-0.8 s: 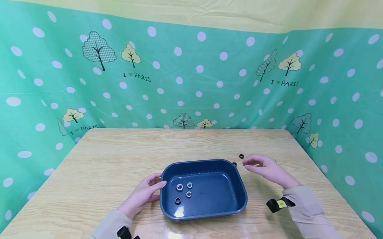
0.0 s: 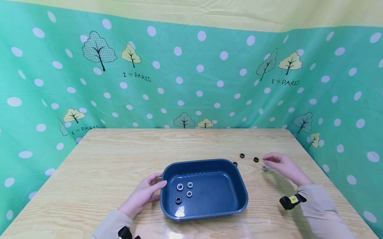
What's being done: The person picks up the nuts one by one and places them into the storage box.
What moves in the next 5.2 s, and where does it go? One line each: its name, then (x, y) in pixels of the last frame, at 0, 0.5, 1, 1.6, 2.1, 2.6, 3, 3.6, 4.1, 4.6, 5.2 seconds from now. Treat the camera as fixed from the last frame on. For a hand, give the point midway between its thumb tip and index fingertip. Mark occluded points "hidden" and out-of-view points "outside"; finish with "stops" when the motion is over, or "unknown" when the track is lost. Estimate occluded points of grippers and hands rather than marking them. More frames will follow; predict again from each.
right hand: (262, 161) (271, 161) (273, 160) (274, 161) (274, 162) (274, 164) (274, 164) (275, 164) (275, 165) (275, 164) (276, 162)

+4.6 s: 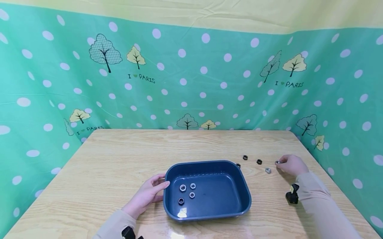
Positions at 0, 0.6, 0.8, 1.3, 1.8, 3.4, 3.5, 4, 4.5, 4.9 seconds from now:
silver hex nut: (278, 163) (279, 160) (279, 159) (278, 157) (275, 155) hidden (260, 147) (250, 144) (237, 143) (230, 144)
right hand: (278, 166) (280, 164) (280, 163) (279, 160) (274, 157) unknown

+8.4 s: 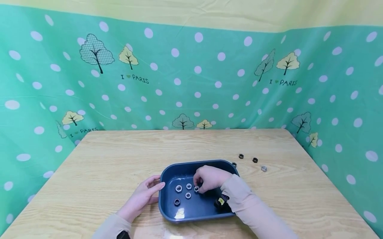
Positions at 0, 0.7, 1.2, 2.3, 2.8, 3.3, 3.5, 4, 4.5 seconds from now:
right hand: (196, 192) (196, 196) (193, 194) (195, 176) (208, 168) (219, 167) (224, 165) (238, 158) (252, 154)

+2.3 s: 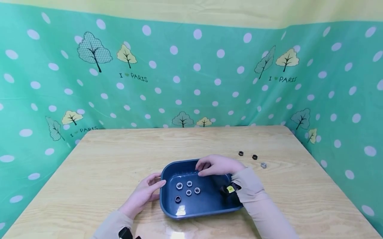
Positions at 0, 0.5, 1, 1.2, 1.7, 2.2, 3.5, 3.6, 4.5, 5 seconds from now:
right hand: (195, 174) (209, 166) (219, 165) (225, 163) (238, 155) (252, 152) (263, 164) (264, 166) (265, 170) (265, 170)

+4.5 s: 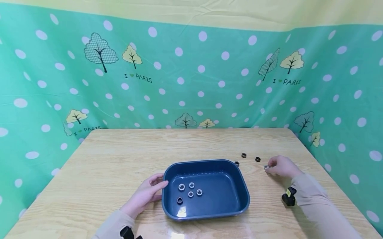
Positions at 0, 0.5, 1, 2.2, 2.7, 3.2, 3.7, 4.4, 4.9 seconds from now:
silver hex nut: (266, 167) (266, 167) (266, 167) (268, 163) (267, 160) (264, 157) (262, 153) (248, 151) (236, 150)
right hand: (267, 172) (268, 172) (268, 172) (268, 167) (266, 164) (264, 161) (261, 156) (248, 153) (236, 154)

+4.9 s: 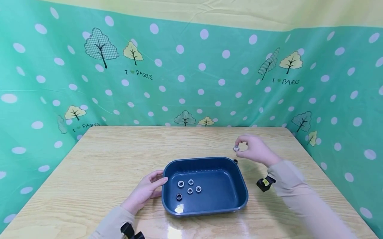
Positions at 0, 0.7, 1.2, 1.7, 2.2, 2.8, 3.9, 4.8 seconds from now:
silver hex nut: (236, 148) (207, 156) (196, 171) (190, 185) (190, 189) (192, 192) (196, 197) (196, 197)
right hand: (236, 152) (205, 159) (194, 174) (188, 189) (189, 193) (191, 196) (195, 201) (189, 193)

